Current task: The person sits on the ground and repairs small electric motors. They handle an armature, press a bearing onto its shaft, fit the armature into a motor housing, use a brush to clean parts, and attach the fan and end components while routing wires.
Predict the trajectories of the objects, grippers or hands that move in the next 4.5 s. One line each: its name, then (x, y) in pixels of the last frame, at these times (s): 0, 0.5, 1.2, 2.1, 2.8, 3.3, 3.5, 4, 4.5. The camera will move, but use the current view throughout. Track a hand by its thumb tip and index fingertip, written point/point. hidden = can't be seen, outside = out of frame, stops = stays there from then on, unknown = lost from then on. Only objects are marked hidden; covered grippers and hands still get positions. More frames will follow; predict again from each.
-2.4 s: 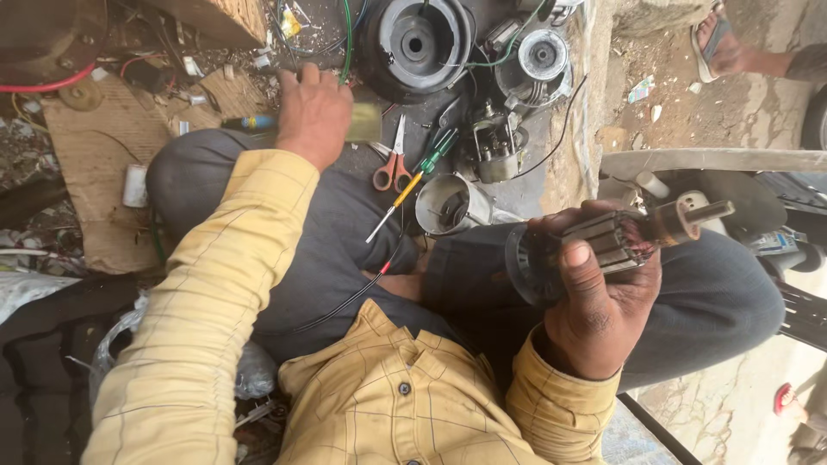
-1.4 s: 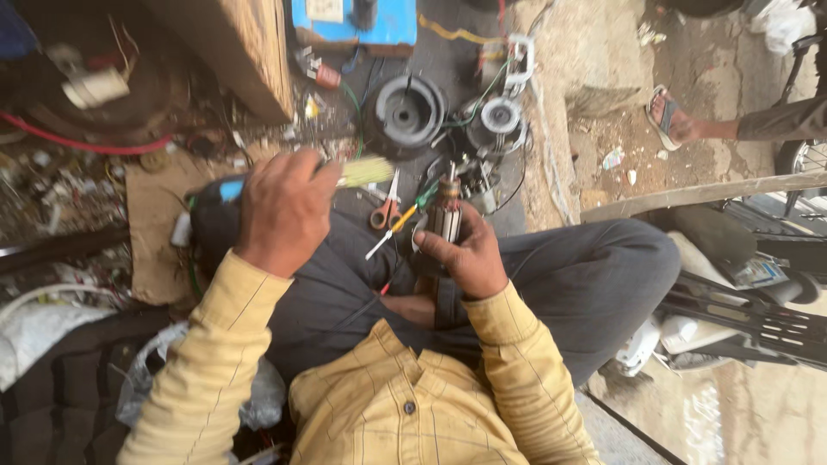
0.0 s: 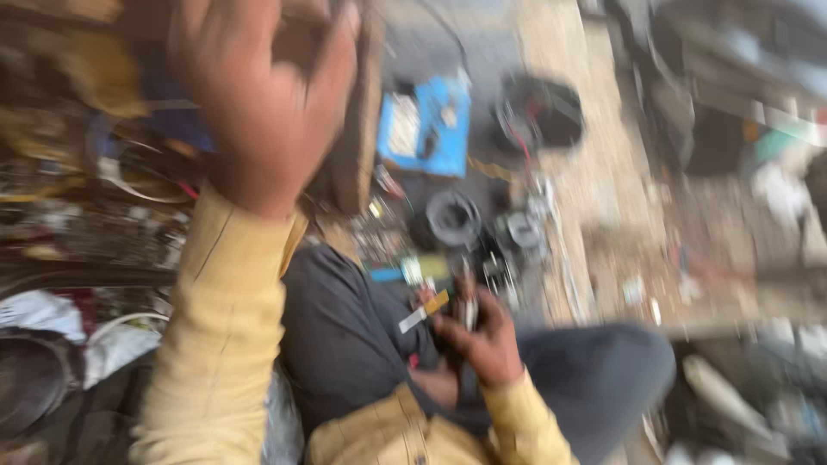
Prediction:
motor armature with black fan: (467, 310) (472, 319) (466, 330) (479, 332) (484, 326) (489, 342) (489, 330) (495, 329) (487, 338)
left hand: (348, 25)/(314, 28) (470, 295)/(473, 275) (472, 294)/(479, 284) (474, 296)/(484, 288) (480, 298)/(482, 289) (487, 304)/(484, 295) (490, 294)/(486, 286) (489, 297)/(486, 286) (489, 308)/(484, 297)
right hand: (438, 323)/(448, 294) (450, 336)/(458, 308) (444, 349)/(449, 321) (460, 351)/(460, 320) (466, 338)/(486, 299) (472, 353)/(466, 324) (472, 346)/(482, 310) (478, 354)/(477, 316) (501, 357)/(472, 342)

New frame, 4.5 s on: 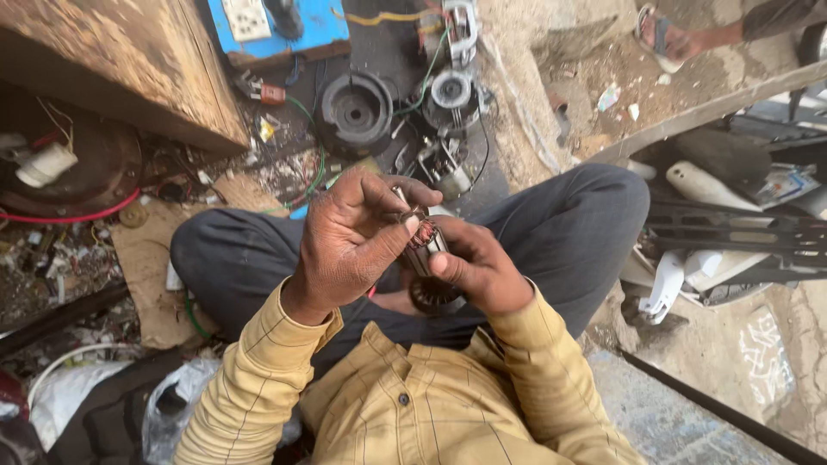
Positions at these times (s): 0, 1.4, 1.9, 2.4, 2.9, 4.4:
motor armature with black fan: (425, 251) (438, 287) (430, 260) (423, 261) (418, 264) (426, 246)
small dark sandpaper strip: (399, 216) (413, 254) (400, 231) (396, 232) (391, 233) (363, 211)
left hand: (406, 226)/(393, 215) (416, 262)/(405, 251) (403, 237)/(385, 229) (403, 234)/(382, 225) (396, 235)/(376, 226) (379, 215)/(372, 202)
right hand: (443, 272)/(413, 257) (474, 275)/(416, 268) (438, 282)/(415, 264) (425, 281)/(402, 268) (413, 278)/(394, 253) (429, 255)/(413, 249)

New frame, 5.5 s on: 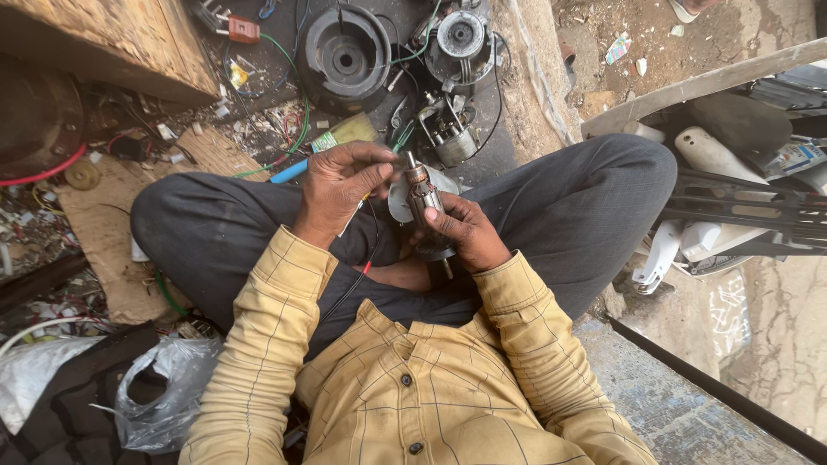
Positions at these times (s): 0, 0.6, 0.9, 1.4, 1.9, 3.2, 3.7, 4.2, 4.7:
motor armature with black fan: (425, 205) (464, 185) (433, 208) (422, 212) (420, 230) (415, 235) (417, 220) (416, 216) (411, 208)
small dark sandpaper strip: (384, 165) (372, 159) (387, 168) (393, 172) (388, 183) (380, 191) (390, 180) (385, 177) (387, 170)
left hand: (390, 165)/(392, 152) (378, 154)/(378, 141) (397, 173)/(393, 163) (399, 179)/(394, 172) (402, 185)/(394, 178) (395, 195)/(382, 189) (404, 182)/(394, 174) (400, 182)/(390, 174) (405, 174)/(393, 166)
right hand: (429, 211)/(415, 209) (484, 181)/(445, 172) (445, 208)/(417, 203) (427, 222)/(418, 219) (418, 221)/(407, 229) (423, 243)/(391, 241) (400, 236)/(408, 215) (402, 230)/(399, 218) (396, 227)/(404, 203)

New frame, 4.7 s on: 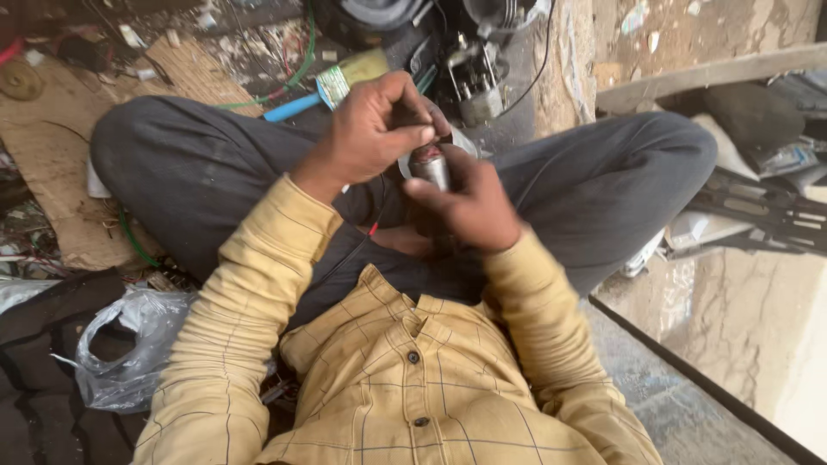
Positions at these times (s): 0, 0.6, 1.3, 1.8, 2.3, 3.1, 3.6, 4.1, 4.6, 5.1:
motor armature with black fan: (430, 171) (427, 191) (438, 154) (432, 173) (419, 164) (422, 162) (427, 148) (423, 171) (433, 165) (434, 173)
small dark sandpaper strip: (413, 125) (393, 121) (408, 109) (406, 110) (418, 102) (413, 106) (416, 93) (421, 115) (432, 108) (425, 118)
left hand: (433, 132)/(421, 121) (396, 130)/(396, 123) (421, 109)/(414, 102) (423, 115)/(409, 103) (428, 103)/(417, 94) (431, 106)/(416, 98) (428, 100)/(413, 90) (439, 121)/(425, 113) (445, 123)/(431, 112) (453, 124)/(441, 109)
right hand: (413, 191)/(422, 164) (454, 192)/(405, 194) (423, 174)/(426, 136) (441, 184)/(408, 172) (406, 179)/(414, 149) (402, 179)/(406, 144) (409, 173)/(441, 131) (398, 196)/(410, 176) (406, 186)/(421, 159) (411, 191)/(420, 168)

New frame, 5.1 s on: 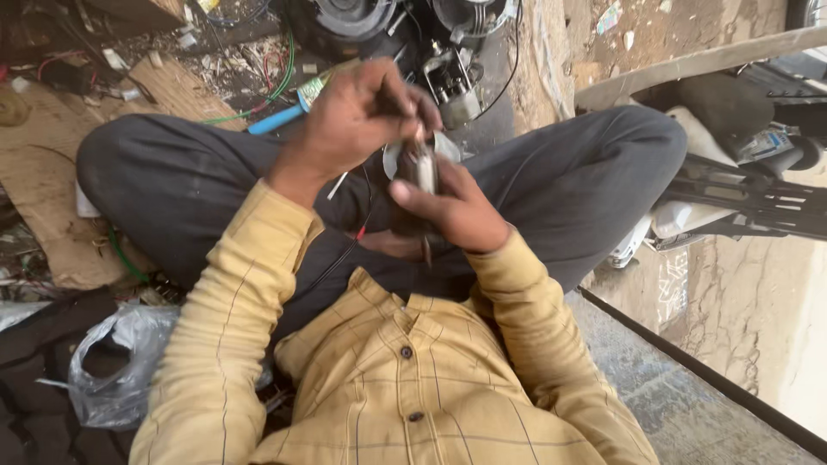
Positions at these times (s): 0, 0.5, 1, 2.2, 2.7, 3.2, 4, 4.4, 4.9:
motor armature with black fan: (419, 173) (429, 156) (421, 183) (428, 186) (425, 161) (431, 169) (421, 169) (426, 171) (425, 183)
small dark sandpaper strip: (406, 119) (421, 106) (412, 113) (418, 114) (361, 60) (416, 99) (395, 98) (407, 116) (399, 129)
left hand: (433, 123)/(421, 109) (438, 112)/(426, 105) (429, 121)/(412, 112) (437, 129)/(418, 120) (372, 66)/(373, 60) (431, 115)/(420, 103) (403, 103)/(397, 96) (418, 118)/(412, 103) (418, 136)/(407, 127)
right hand: (398, 191)/(405, 169) (406, 179)/(429, 152) (437, 197)/(382, 183) (445, 192)/(404, 201) (435, 178)/(401, 180) (449, 181)/(405, 181) (438, 182)/(397, 186) (445, 176)/(401, 181) (441, 192)/(403, 196)

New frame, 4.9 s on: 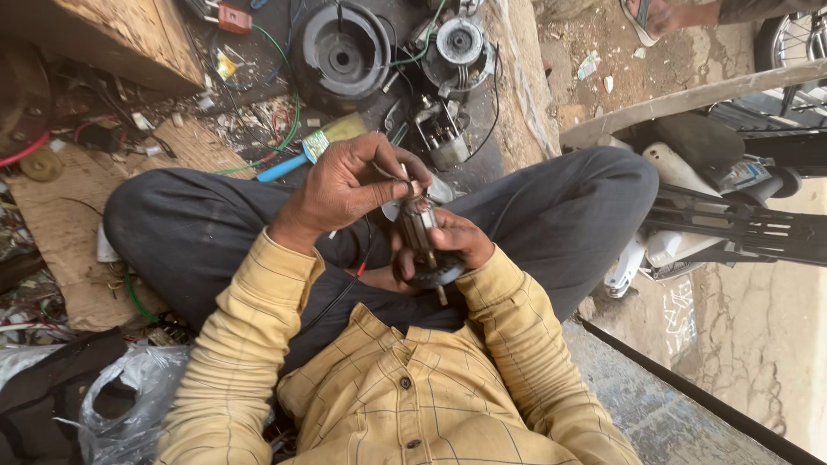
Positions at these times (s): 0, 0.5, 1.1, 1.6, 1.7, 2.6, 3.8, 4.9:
motor armature with black fan: (419, 225) (414, 201) (419, 209) (415, 204) (424, 221) (419, 212) (417, 207) (449, 239)
small dark sandpaper strip: (393, 177) (404, 162) (395, 161) (400, 155) (401, 158) (399, 163) (396, 163) (431, 186)
left hand: (410, 183)/(399, 176) (404, 165)/(397, 159) (411, 163)/(400, 155) (416, 163)/(404, 156) (412, 169)/(398, 161) (412, 167)/(404, 161) (413, 158)/(400, 155) (439, 196)/(431, 186)
right hand: (433, 232)/(399, 237) (401, 218)/(407, 202) (422, 217)/(397, 223) (406, 224)/(395, 211) (456, 225)/(385, 222) (415, 229)/(403, 211) (411, 221)/(400, 207) (480, 228)/(417, 251)

